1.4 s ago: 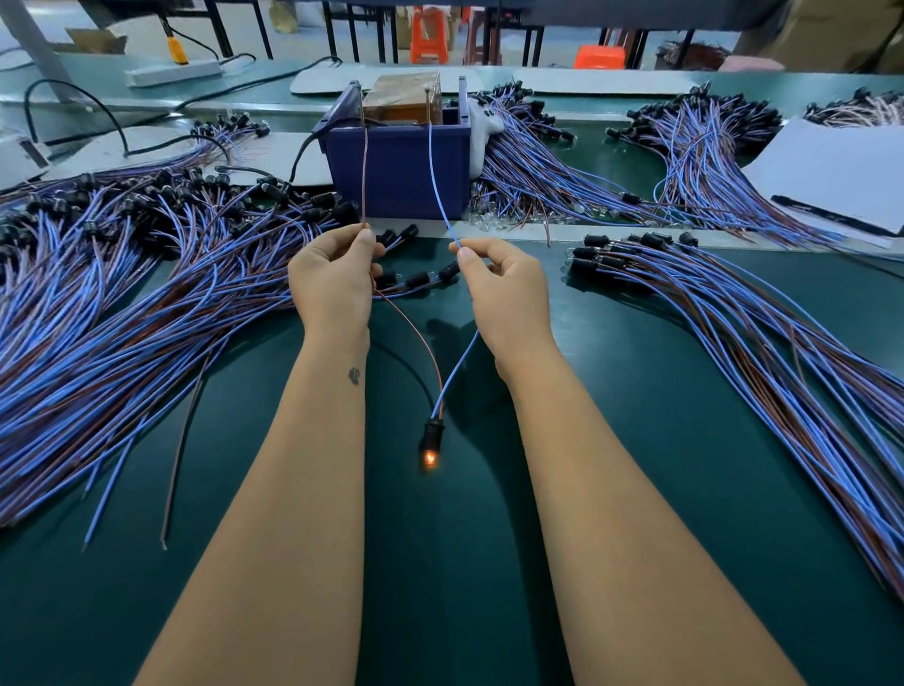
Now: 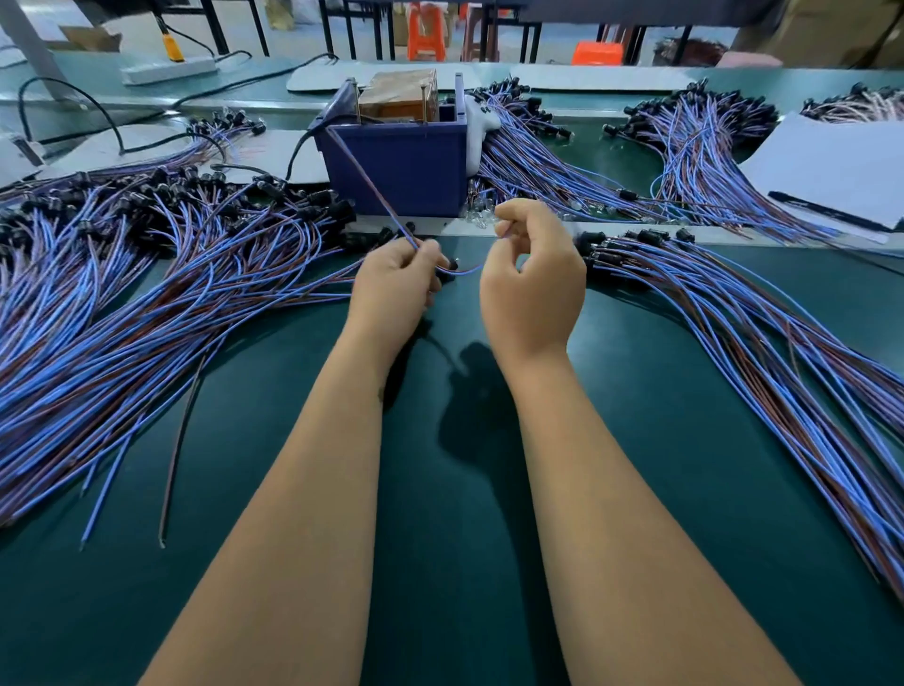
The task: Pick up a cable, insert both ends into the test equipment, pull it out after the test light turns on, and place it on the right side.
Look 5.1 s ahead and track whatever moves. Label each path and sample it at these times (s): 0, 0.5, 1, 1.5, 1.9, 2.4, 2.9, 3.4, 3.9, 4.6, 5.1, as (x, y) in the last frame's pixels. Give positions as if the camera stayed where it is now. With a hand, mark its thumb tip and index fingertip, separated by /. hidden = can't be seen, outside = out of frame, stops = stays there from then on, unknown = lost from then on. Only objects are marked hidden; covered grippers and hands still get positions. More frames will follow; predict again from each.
blue and brown cable with black lamp socket: (459, 273) (526, 321) (694, 324) hidden hidden hidden hidden hidden hidden hidden hidden
blue and brown cable with black lamp socket: hidden hidden hidden hidden (430, 283) (450, 262) (509, 241) (423, 314) (459, 325) (471, 327) (466, 330)
left hand: (431, 244)/(444, 270) (529, 347)/(548, 343) (490, 334)/(542, 324) (404, 291)/(396, 258) (414, 286)/(420, 270) (491, 308)/(499, 277) (433, 292)/(475, 272) (390, 218)/(421, 213) (419, 243)/(442, 247) (356, 250)/(377, 229) (353, 264)/(372, 239)
right hand: (508, 241)/(494, 211) (577, 264)/(566, 241) (706, 267)/(678, 235) (477, 275)/(461, 263) (468, 291)/(443, 267) (495, 236)/(467, 257) (507, 235)/(493, 222) (417, 304)/(417, 306) (455, 264)/(451, 272) (460, 263)/(445, 273) (456, 266)/(438, 267)

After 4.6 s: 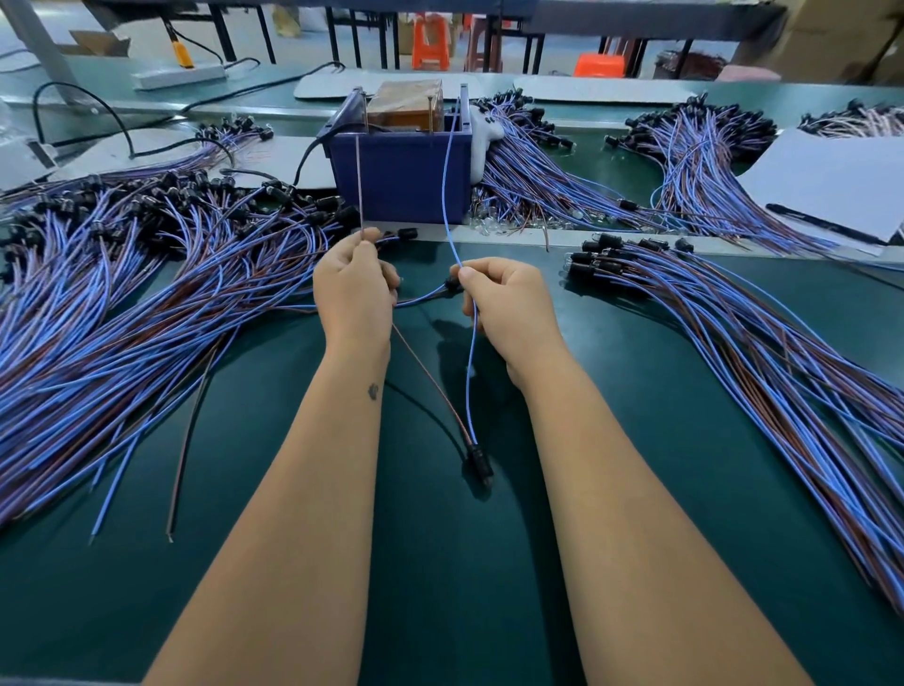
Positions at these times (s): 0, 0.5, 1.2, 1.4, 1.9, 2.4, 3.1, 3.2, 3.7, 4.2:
blue and brown cable with black lamp socket: (473, 332) (468, 335) (475, 339) (482, 344) (473, 374) (470, 357) (458, 317) (458, 316) (466, 331) (468, 330)
left hand: (362, 255)/(383, 235) (358, 269)/(377, 245) (355, 254)/(369, 220) (362, 248)/(379, 227) (407, 230)/(413, 226) (401, 237)/(429, 243) (355, 236)/(380, 221) (357, 235)/(382, 224) (366, 236)/(391, 228) (367, 235)/(393, 229)
right hand: (463, 269)/(448, 279) (459, 273)/(441, 273) (474, 277)/(449, 273) (466, 262)/(451, 261) (439, 282)/(427, 293) (469, 253)/(462, 264) (482, 240)/(472, 239) (477, 238)/(468, 237) (458, 236)/(447, 231) (459, 233)/(450, 226)

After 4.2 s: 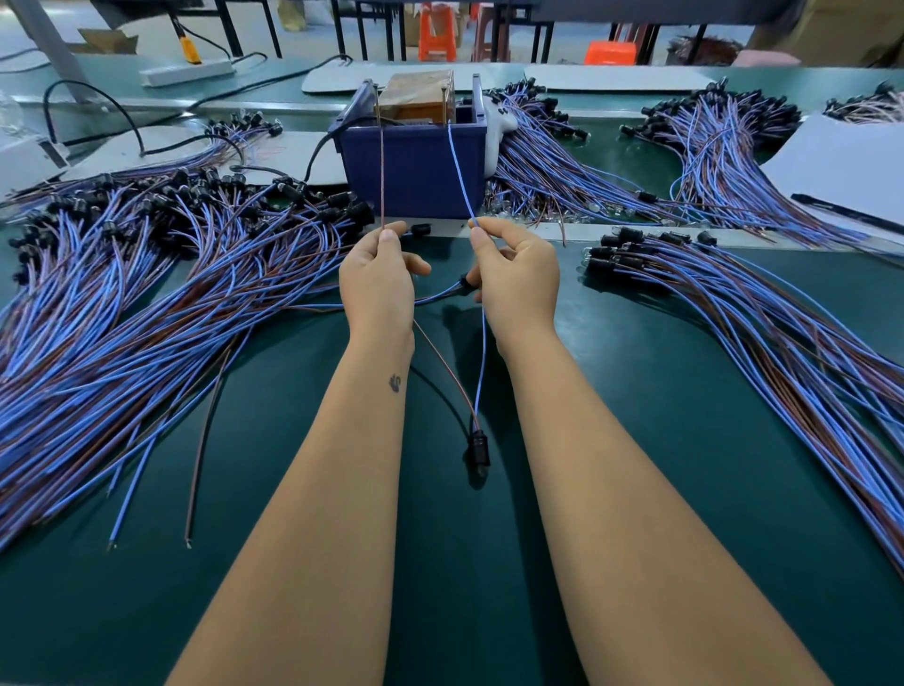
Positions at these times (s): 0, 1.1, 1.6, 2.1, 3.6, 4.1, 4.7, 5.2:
blue and brown cable with black lamp socket: (484, 328) (485, 329) (483, 327) (483, 326) (532, 273) (533, 290) (744, 350) hidden
left hand: (381, 232)/(407, 225) (382, 233)/(411, 226) (376, 232)/(401, 223) (375, 232)/(400, 221) (507, 296)/(528, 280) (534, 338)/(547, 345) (628, 386)/(672, 369) (434, 300)/(422, 259)
right hand: (475, 228)/(466, 222) (469, 237)/(459, 233) (470, 238)/(460, 232) (472, 235)/(459, 231) (584, 213)/(573, 221) (570, 226)/(558, 221) (733, 261)/(686, 268) (557, 268)/(539, 253)

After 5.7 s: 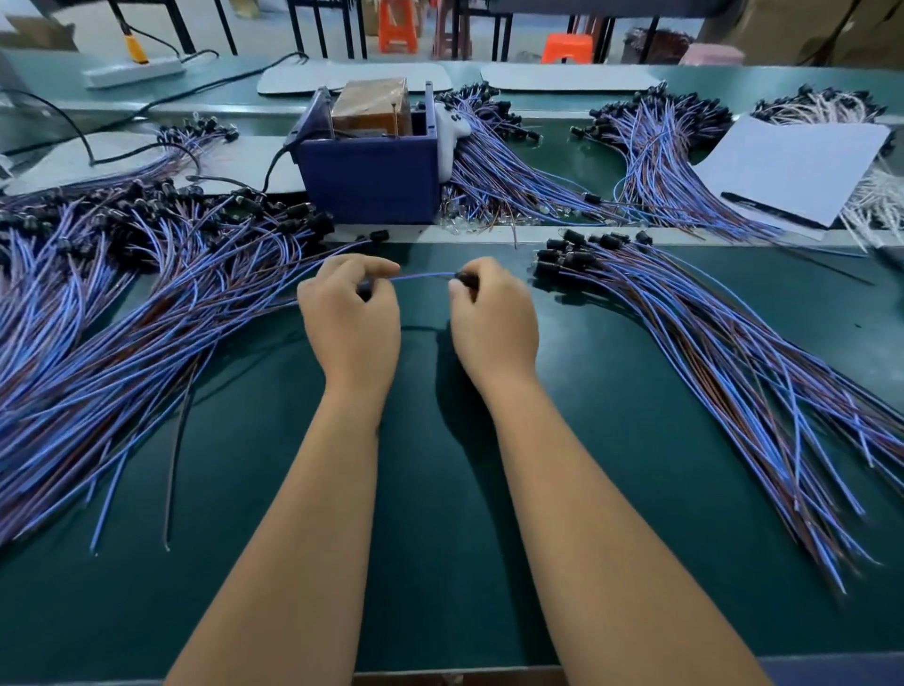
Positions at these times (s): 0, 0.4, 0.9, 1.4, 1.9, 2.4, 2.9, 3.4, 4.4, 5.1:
blue and brown cable with black lamp socket: (417, 276) (400, 188) (378, 318) (464, 339) (461, 335) (440, 336) (389, 345) (388, 347) (359, 340) (358, 339)
blue and brown cable with black lamp socket: (363, 289) (307, 295) stops
left hand: (371, 285)/(401, 268) (390, 277)/(404, 258) (325, 244)/(350, 230) (481, 320)/(501, 348) (439, 284)/(462, 297) (418, 277)/(444, 278) (365, 258)/(392, 255) (349, 256)/(368, 247) (316, 250)/(328, 242) (316, 249)/(329, 242)
right hand: (458, 278)/(460, 276) (484, 282)/(478, 279) (424, 317)/(423, 340) (485, 259)/(463, 265) (467, 264)/(444, 272) (437, 282)/(415, 294) (450, 243)/(429, 253) (444, 237)/(433, 232) stops

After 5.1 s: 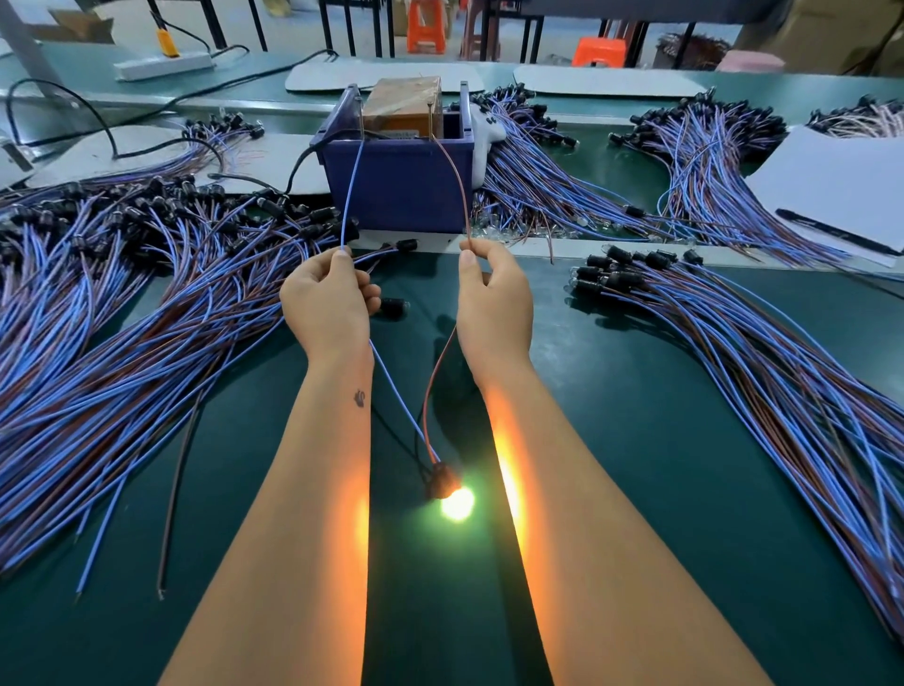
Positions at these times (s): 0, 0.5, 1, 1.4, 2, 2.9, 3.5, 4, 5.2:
blue and brown cable with black lamp socket: (383, 365) (383, 365) (439, 353) (413, 289) (568, 251) hidden hidden hidden hidden
blue and brown cable with black lamp socket: (387, 307) (387, 307) (387, 307) (387, 307) (387, 307) (384, 309) (381, 265) (482, 264) (469, 310)
left hand: (339, 257)/(353, 250) (339, 257)/(353, 252) (431, 263)/(453, 267) (292, 236)/(325, 249) (560, 341)/(568, 343) (380, 312)/(375, 297) (356, 265)/(391, 246) (493, 326)/(460, 373) (453, 292)/(466, 292)
right hand: (473, 252)/(460, 241) (472, 251)/(458, 240) (434, 272)/(428, 292) (416, 322)/(430, 344) (627, 220)/(619, 201) (469, 319)/(465, 299) (470, 311)/(454, 305) (506, 282)/(477, 295) (451, 301)/(446, 319)

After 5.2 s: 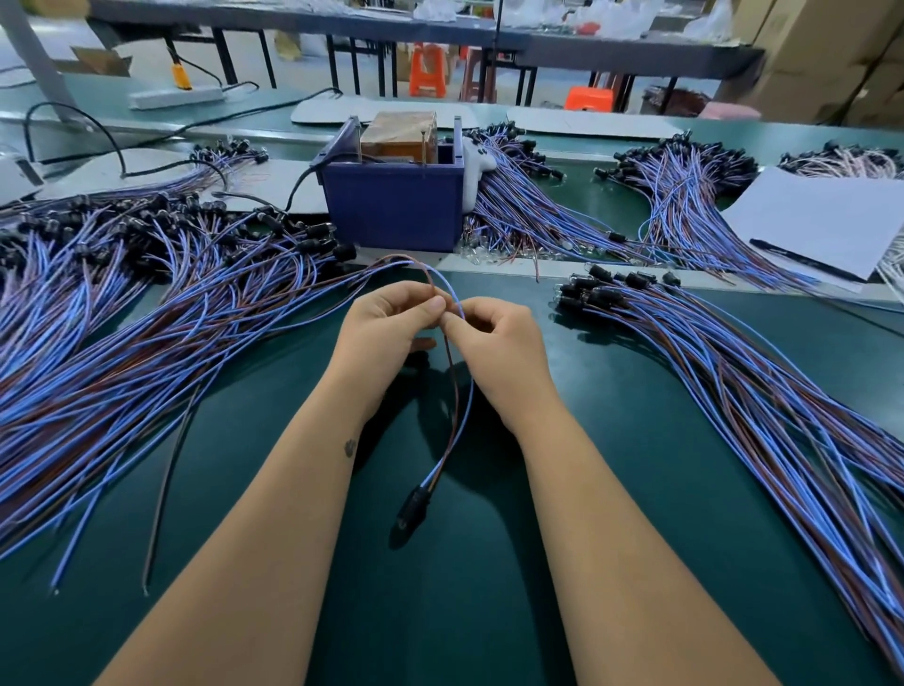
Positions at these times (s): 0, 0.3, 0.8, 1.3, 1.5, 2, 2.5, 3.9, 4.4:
blue and brown cable with black lamp socket: (455, 318) (486, 380) (484, 344) (477, 343) (469, 345) (465, 349) (457, 357) (459, 364) (457, 364)
left hand: (440, 302)/(452, 302) (378, 280)/(394, 284) (354, 263)/(371, 254) (374, 278)/(387, 267) (368, 274)/(383, 266) (362, 278)/(379, 270) (352, 276)/(372, 271) (345, 278)/(364, 278) (318, 285)/(338, 277)
right hand: (438, 310)/(433, 327) (492, 287)/(464, 297) (505, 285)/(489, 273) (500, 283)/(485, 270) (491, 281)/(480, 268) (491, 283)/(483, 268) (488, 284)/(481, 269) (487, 285)/(476, 273) (480, 285)/(470, 273)

